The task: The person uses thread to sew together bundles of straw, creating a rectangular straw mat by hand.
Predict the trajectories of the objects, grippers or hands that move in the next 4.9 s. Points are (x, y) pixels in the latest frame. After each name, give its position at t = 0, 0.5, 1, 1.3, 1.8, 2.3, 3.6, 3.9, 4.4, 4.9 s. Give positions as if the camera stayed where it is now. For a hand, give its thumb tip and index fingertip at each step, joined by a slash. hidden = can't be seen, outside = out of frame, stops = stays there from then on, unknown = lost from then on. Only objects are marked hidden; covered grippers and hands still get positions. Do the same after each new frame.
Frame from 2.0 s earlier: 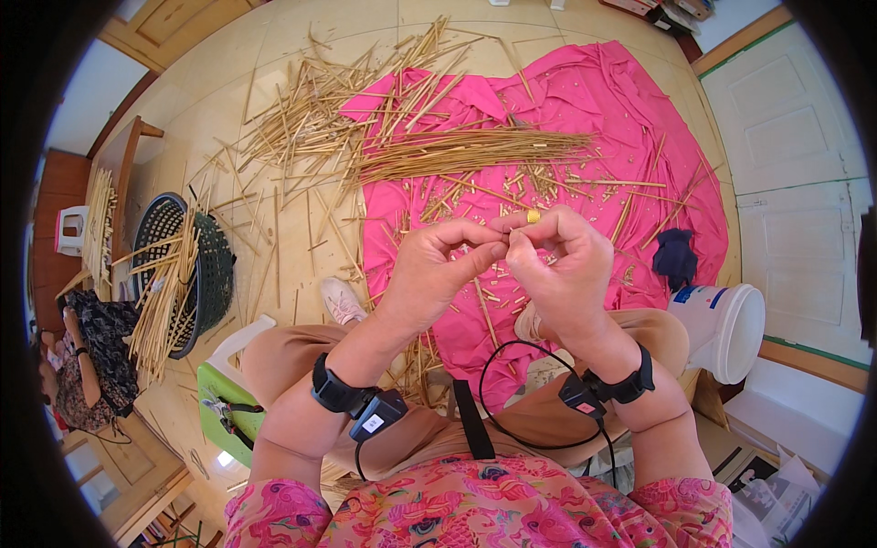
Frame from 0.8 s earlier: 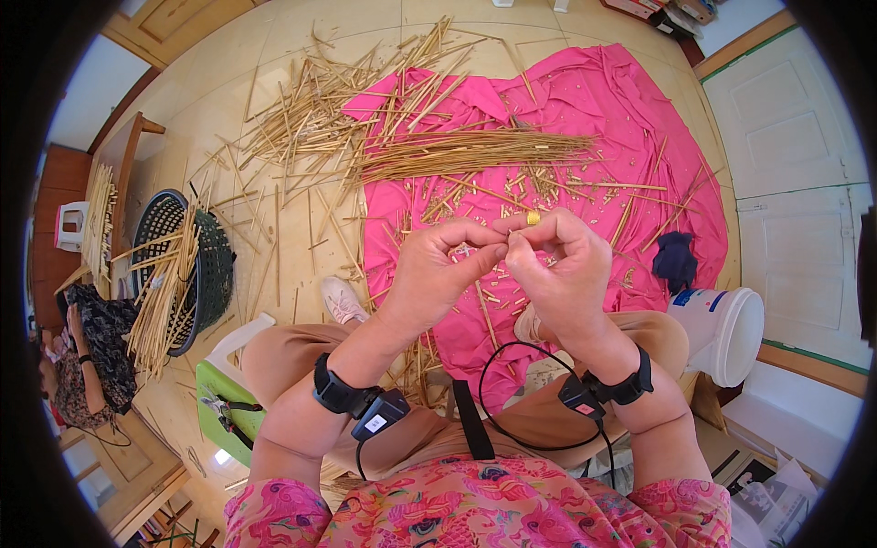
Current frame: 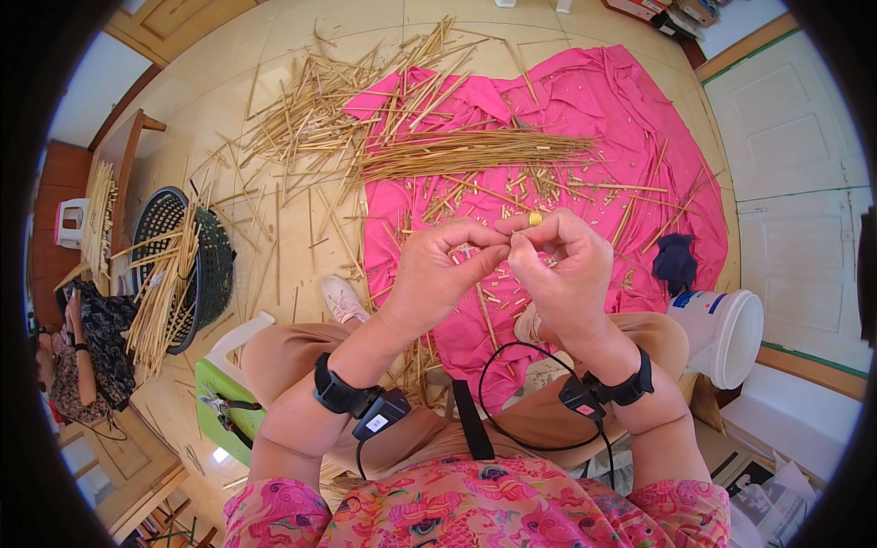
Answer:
white thread: (507, 241) (508, 241) (510, 241) (505, 230) (500, 232) (488, 230) (494, 229) (488, 225) (466, 205) (496, 234)
left hand: (500, 251)/(507, 244) (500, 252)/(504, 244) (501, 251)/(506, 240) (491, 235)/(495, 227) (490, 243)/(498, 221) (479, 230)/(481, 231) (483, 224)/(487, 225) (478, 227)/(479, 226) (454, 207)/(454, 217) (487, 237)/(495, 229)
right hand: (516, 238)/(523, 242) (516, 239)/(521, 241) (519, 236)/(521, 240) (518, 227)/(515, 229) (510, 230)/(502, 238) (494, 237)/(491, 243) (501, 232)/(501, 242) (497, 233)/(498, 243) (499, 235)/(501, 240) (508, 235)/(512, 232)

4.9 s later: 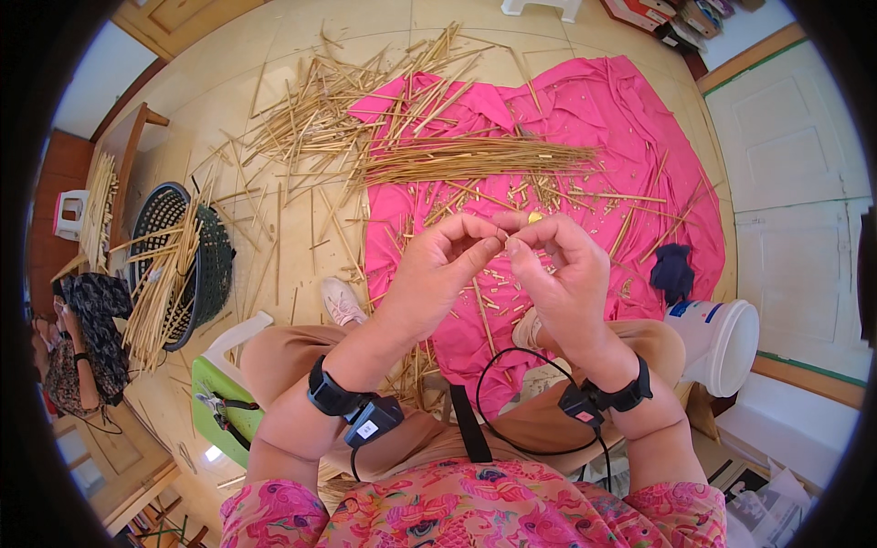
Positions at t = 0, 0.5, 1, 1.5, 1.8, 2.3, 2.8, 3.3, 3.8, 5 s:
white thread: (503, 240) (507, 244) (508, 244) (507, 244) (508, 245) (508, 244) (505, 244) (496, 248) (491, 253) (483, 248)
metal sewing needle: (508, 237) (510, 237) (511, 236) (512, 235) (513, 236) hidden hidden hidden hidden (486, 247)
left hand: (494, 242)/(502, 236) (496, 252)/(504, 244) (501, 249)/(506, 244) (501, 250)/(508, 242) (500, 252)/(507, 242) (499, 252)/(507, 242) (498, 252)/(504, 243) (475, 251)/(489, 237) (479, 258)/(475, 248) (471, 241)/(461, 235)
right hand: (515, 241)/(518, 239) (514, 240)/(521, 241) (515, 239)/(519, 238) (517, 238)/(520, 240) (516, 237)/(518, 239) (517, 237)/(518, 236) (515, 237)/(509, 233) (504, 251)/(500, 257) (497, 258)/(492, 264) (494, 258)/(488, 264)

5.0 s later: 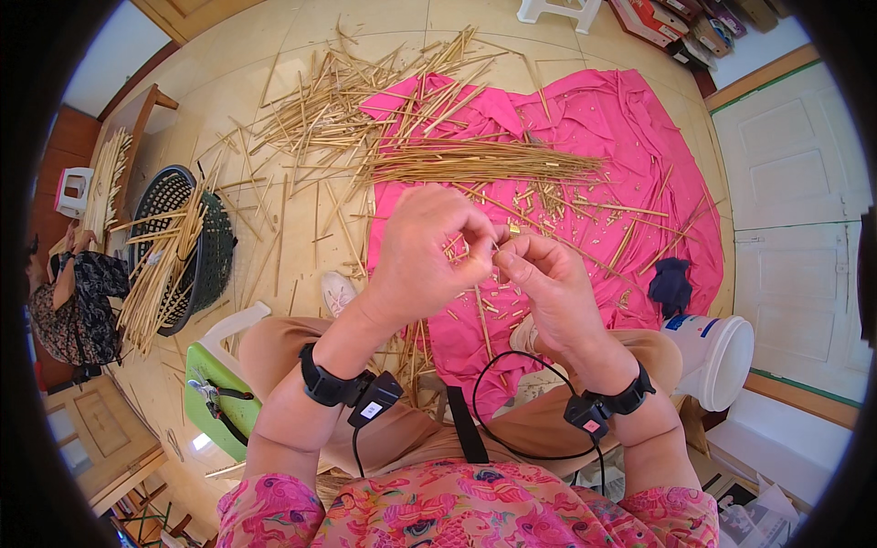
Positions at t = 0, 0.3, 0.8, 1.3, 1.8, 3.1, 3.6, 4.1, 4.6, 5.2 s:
rectangular straw mat: hidden hidden hidden hidden hidden hidden (255, 517) (297, 468) outside hidden
white thread: (495, 248) (455, 210) (502, 257) (396, 208) (357, 232) (528, 214) (572, 269) (554, 390) (551, 364) (590, 269)
metal sewing needle: (497, 248) (500, 253) (487, 266) (476, 278) hidden hidden (744, 150) (772, 340) (649, 265) hidden
left hand: (483, 240)/(474, 234) (408, 172)/(403, 162) (493, 267)/(496, 254) (254, 124)/(269, 118) (139, 182)/(139, 190) (470, 222)/(468, 227) (301, 388)/(253, 354) (247, 471)/(222, 456) outside unknown
right hand: (505, 259)/(498, 265) (507, 260)/(503, 270) (510, 259)/(504, 268) (483, 283)/(487, 290) (551, 286)/(553, 276) (648, 196)/(640, 203) (731, 191)/(711, 170) (741, 365)/(722, 337) (641, 292)/(620, 277) (672, 199)/(661, 198)

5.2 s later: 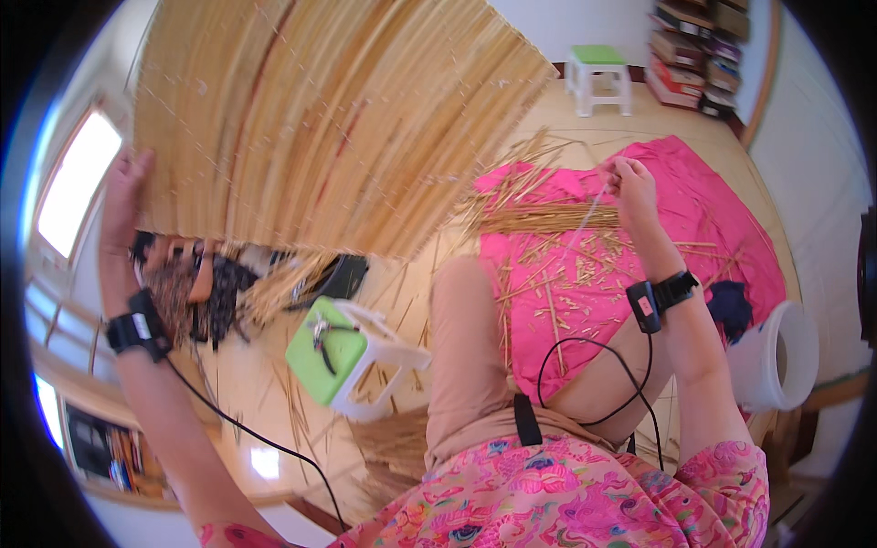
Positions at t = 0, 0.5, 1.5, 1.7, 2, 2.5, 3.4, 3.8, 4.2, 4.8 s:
rectangular straw mat: (322, 116) (538, 164) (548, 187) (543, 186) (541, 183) (559, 189) (567, 169) (554, 169) (514, 159) (562, 219)
left hand: (147, 159)/(155, 147) (415, 171)/(421, 159) (468, 199)/(469, 190) (484, 202)/(495, 188) (486, 210)/(498, 201) (489, 211)/(500, 201) (497, 200)/(499, 184) (458, 166)/(469, 160) (451, 175)/(454, 168) (465, 220)/(468, 207)
right hand: (616, 159)/(611, 162) (692, 183)/(686, 184) (713, 187)/(709, 184) (700, 191)/(697, 191) (628, 199)/(627, 202) (625, 186)/(622, 187) (672, 173)/(668, 171) (667, 174)/(662, 172) (662, 194)/(658, 195) (698, 183)/(693, 184)

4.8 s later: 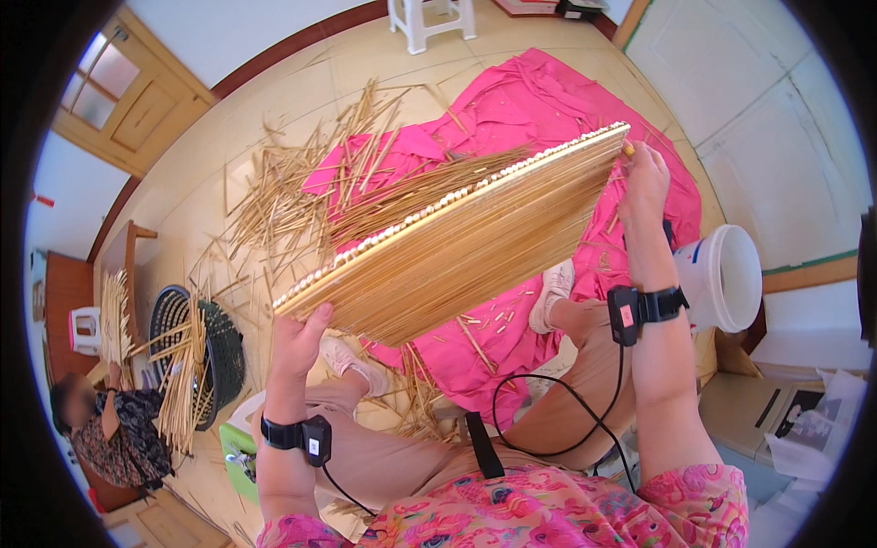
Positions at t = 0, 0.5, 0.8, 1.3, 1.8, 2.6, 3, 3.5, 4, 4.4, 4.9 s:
rectangular straw mat: (459, 247) (500, 240) (536, 249) (518, 249) (562, 240) (484, 229) (405, 232) (399, 227) (401, 199) (463, 240) (437, 247)
metal sewing needle: hidden hidden hidden hidden hidden (534, 109) hidden hidden hidden hidden (632, 118)
left hand: (327, 305)/(321, 276) (382, 374)/(389, 363) (428, 402)/(460, 409) unknown
right hand: (637, 140)/(627, 138) (672, 139)/(668, 142) (700, 145)/(699, 161) (701, 145)/(696, 152) (676, 125)/(662, 129) (533, 123)/(524, 128) (572, 148)/(565, 151) (531, 159)/(521, 162) (547, 146)/(538, 150) (479, 154)/(487, 152) (624, 127)/(611, 129)

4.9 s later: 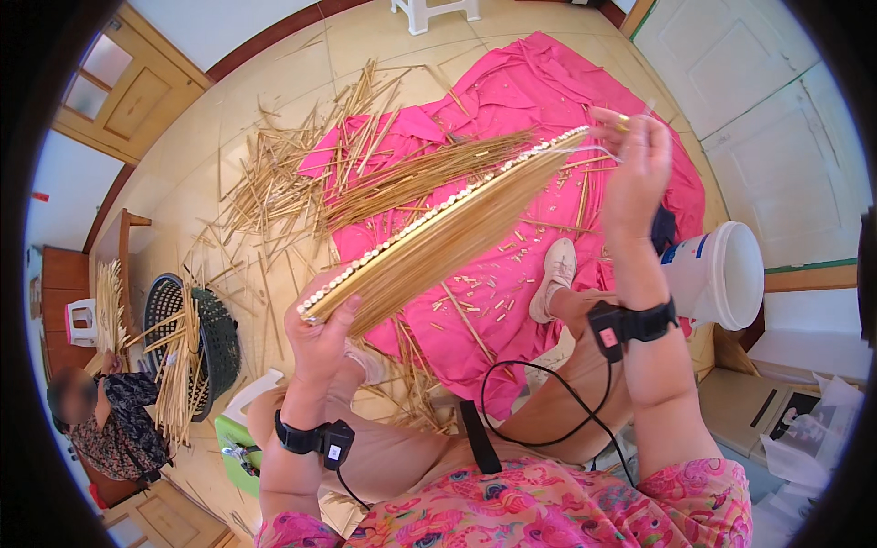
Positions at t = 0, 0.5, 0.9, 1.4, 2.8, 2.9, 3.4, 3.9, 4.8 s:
rectangular straw mat: (438, 236) (449, 244) (437, 241) (447, 246) (517, 253) (517, 250) (527, 254) (486, 292) (466, 309)
white thread: (582, 151) (618, 165) (621, 179) (582, 177) (589, 185) (595, 186) (580, 193) (504, 243) hidden
metal sewing needle: (650, 108) hidden hidden hidden hidden hidden hidden (571, 115) (516, 107)
left hand: (359, 299)/(350, 273) (328, 300)/(317, 276) (312, 293)/(298, 266) (310, 307)/(294, 280) (437, 415)/(466, 418) (438, 411)/(468, 414) (432, 398)/(462, 399) (446, 325)/(463, 292) (461, 262)/(456, 254)
right hand: (640, 117)/(626, 117) (727, 149)/(723, 147) (764, 208)/(761, 202) (669, 150)/(662, 148) (687, 116)/(693, 155) (691, 120)/(696, 157) (687, 115)/(684, 119) (576, 125)/(571, 134) (525, 117)/(518, 124)

